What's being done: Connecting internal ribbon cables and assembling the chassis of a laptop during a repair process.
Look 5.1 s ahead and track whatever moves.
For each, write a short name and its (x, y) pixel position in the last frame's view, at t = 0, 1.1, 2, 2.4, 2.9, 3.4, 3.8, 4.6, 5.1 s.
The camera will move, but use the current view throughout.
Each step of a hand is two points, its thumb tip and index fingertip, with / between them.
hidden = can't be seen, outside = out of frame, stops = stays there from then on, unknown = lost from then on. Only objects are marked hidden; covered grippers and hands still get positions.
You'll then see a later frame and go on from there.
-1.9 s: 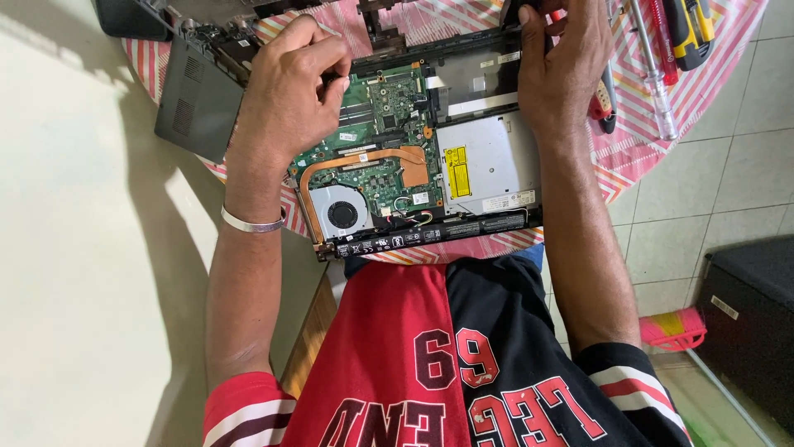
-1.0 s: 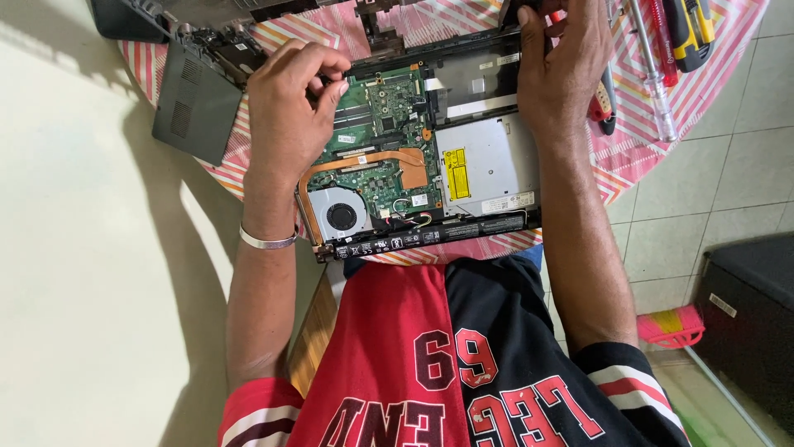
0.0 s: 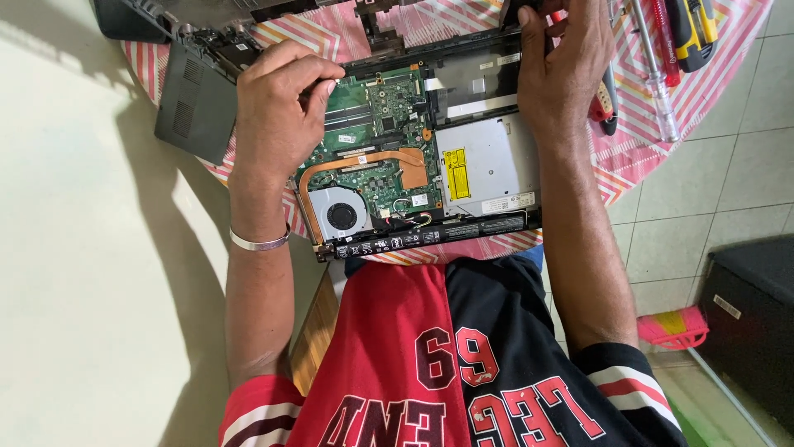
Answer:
dark grey laptop bottom cover: (362, 10) (367, 5) (366, 3) (371, 10) (372, 18) outside (382, 3) (377, 1) outside
laptop body with green motherboard: (416, 154) (416, 155) (413, 155) (413, 155) (407, 146) (401, 134) stops
left hand: (334, 76)/(339, 75) (326, 73)/(343, 63) (323, 77)/(344, 68) (326, 73)/(341, 69) (336, 65)/(338, 66) (320, 67)/(337, 64) (331, 58)/(336, 57) (320, 52)/(326, 69) (324, 60)/(328, 71)

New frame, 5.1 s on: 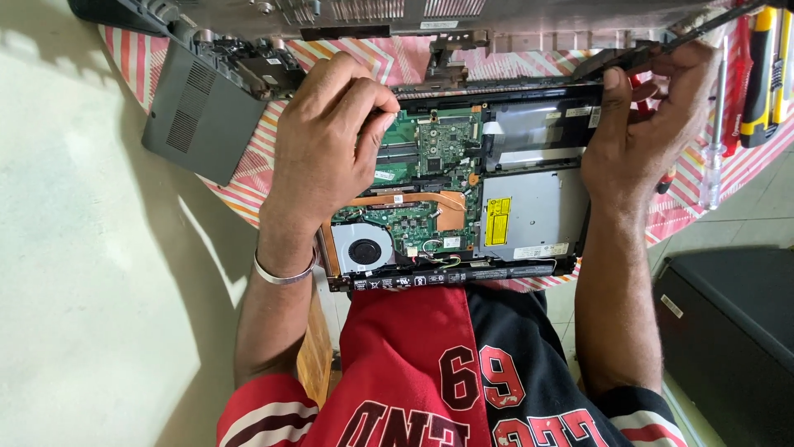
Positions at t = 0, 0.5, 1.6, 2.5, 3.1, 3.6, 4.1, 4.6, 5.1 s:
dark grey laptop bottom cover: (434, 17) (438, 16) (435, 17) (442, 16) (446, 18) (442, 19) (453, 35) (451, 48) (460, 52)
laptop body with green motherboard: (457, 189) (457, 192) (446, 188) (446, 188) (448, 190) (442, 200) (435, 206) (419, 210) (419, 206)
left hand: (379, 99)/(383, 113) (378, 103)/(392, 104) (274, 115)/(296, 103) (306, 110)/(359, 92) (313, 111)/(374, 111) (323, 117)/(369, 115) (299, 132)/(363, 128) (264, 131)/(283, 129) (245, 109)/(215, 91)
right hand: (618, 67)/(661, 50) (616, 71)/(683, 38) (618, 68)/(657, 58) (617, 70)/(658, 54) (613, 69)/(656, 51) (608, 88)/(650, 85) (382, 118)/(374, 111) (405, 98)/(377, 106) (437, 104)/(386, 109)

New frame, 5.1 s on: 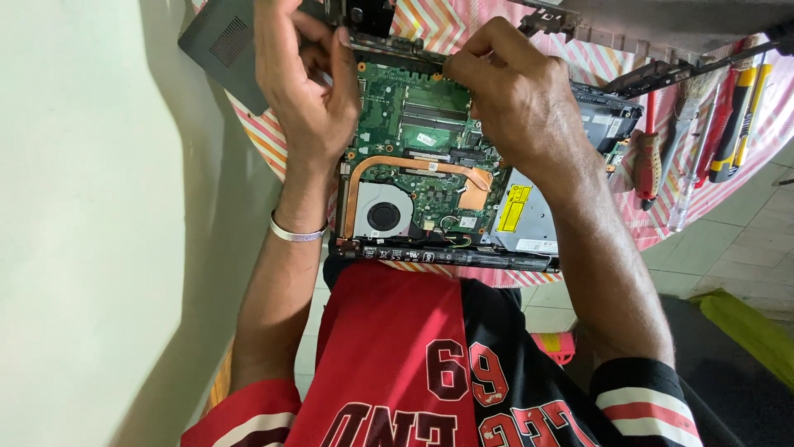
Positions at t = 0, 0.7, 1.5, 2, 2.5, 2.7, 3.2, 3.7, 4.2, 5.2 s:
dark grey laptop bottom cover: (571, 15) (578, 23) (570, 22) (561, 20) (557, 18) (554, 15) (562, 17) (568, 19) (565, 19) (590, 29)
left hand: (336, 24)/outside (340, 27)/(336, 27) (341, 32)/(332, 52) (342, 30)/(329, 56) (337, 26)/(336, 12) (337, 26)/(334, 2) (339, 26)/(337, 8) (340, 27)/(337, 30) (342, 29)/(337, 23) (341, 41)/(343, 21)
right hand: (498, 79)/(455, 70) (506, 86)/(465, 69) (473, 81)/(462, 80) (477, 81)/(462, 79) (464, 70)/(453, 67) (454, 66)/(442, 63) (458, 69)/(442, 71) (452, 78)/(448, 80) (449, 78)/(448, 81) (489, 64)/(457, 73)

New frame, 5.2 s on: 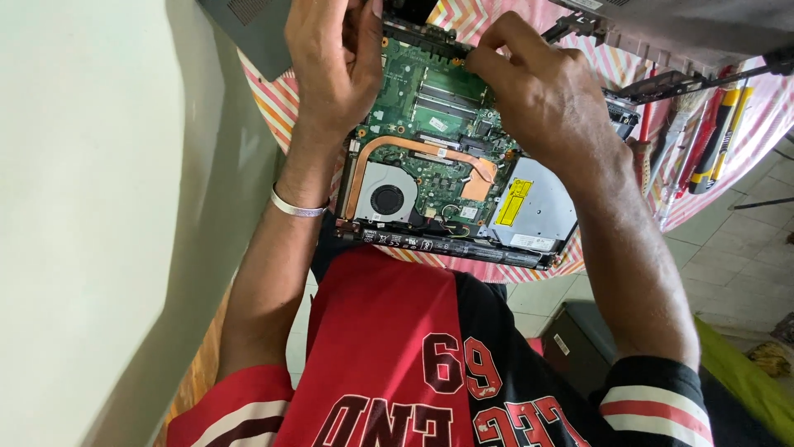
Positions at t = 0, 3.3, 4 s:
dark grey laptop bottom cover: (620, 22) (671, 40) (642, 51)
laptop body with green motherboard: (474, 154) (471, 156) (502, 152)
left hand: (375, 8)/outside (369, 17)/(352, 48) outside/(373, 16)
right hand: (510, 54)/(479, 59) (493, 47)/(486, 64) (511, 49)/(498, 55)

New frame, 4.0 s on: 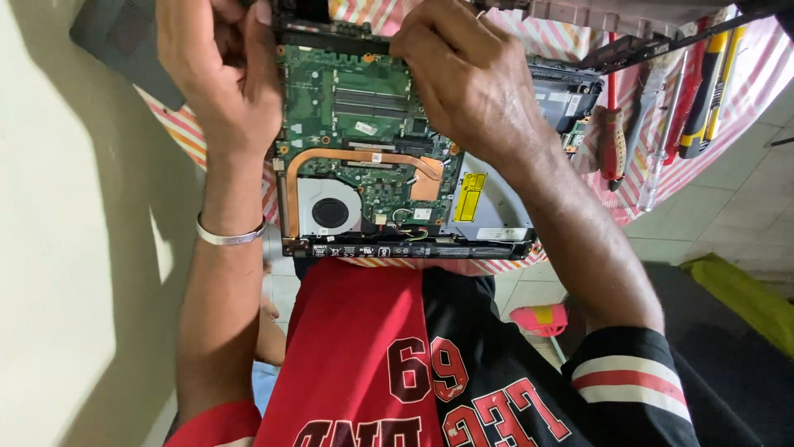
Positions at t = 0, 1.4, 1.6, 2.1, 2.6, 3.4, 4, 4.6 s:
dark grey laptop bottom cover: (571, 15) (563, 12) (558, 5) (563, 2) outside (573, 3) (573, 0) (581, 4)
laptop body with green motherboard: (428, 155) (441, 150) (434, 150) (431, 151) (429, 150) (429, 153) (427, 151) (438, 175)
left hand: outside/(245, 25) outside/(254, 14) outside/(247, 25) (271, 0)/(252, 19) outside/(252, 26) (283, 0)/(265, 21) (278, 4)/(273, 6) (267, 2)/outside
right hand: (419, 35)/(405, 44) (424, 46)/(416, 61) (415, 57)/(413, 60) (406, 59)/(412, 64) (408, 63)/(410, 64) (407, 53)/(404, 59) (421, 38)/(401, 52) outside

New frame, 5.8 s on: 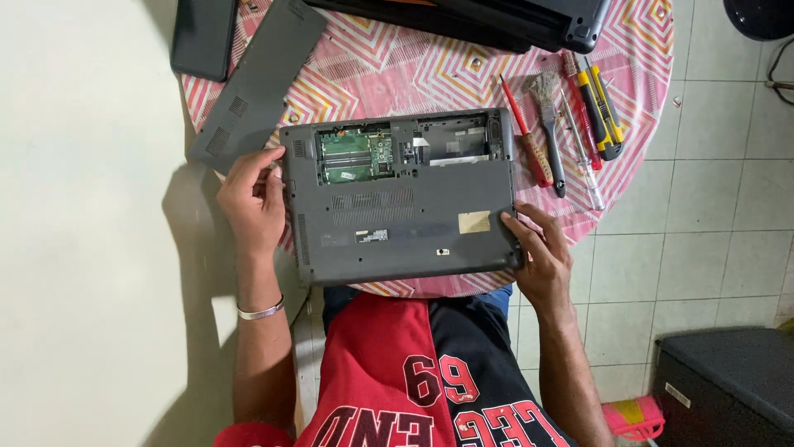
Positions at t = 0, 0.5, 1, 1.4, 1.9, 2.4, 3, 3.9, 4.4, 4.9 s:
left hand: (270, 164)/(281, 151) (295, 171)/(276, 153) (345, 138)/(358, 110) (359, 136)/(369, 124) (358, 136)/(370, 126) (353, 133)/(369, 122) (322, 151)/(323, 133) (363, 138)/(354, 128) (358, 138)/(367, 129) (346, 134)/(370, 127)
right hand: (517, 226)/(503, 213) (512, 233)/(529, 202) (500, 226)/(523, 193) (503, 225)/(524, 196) (507, 223)/(527, 192) (508, 221)/(518, 193) (510, 218)/(514, 192) (495, 216)/(518, 187) stops

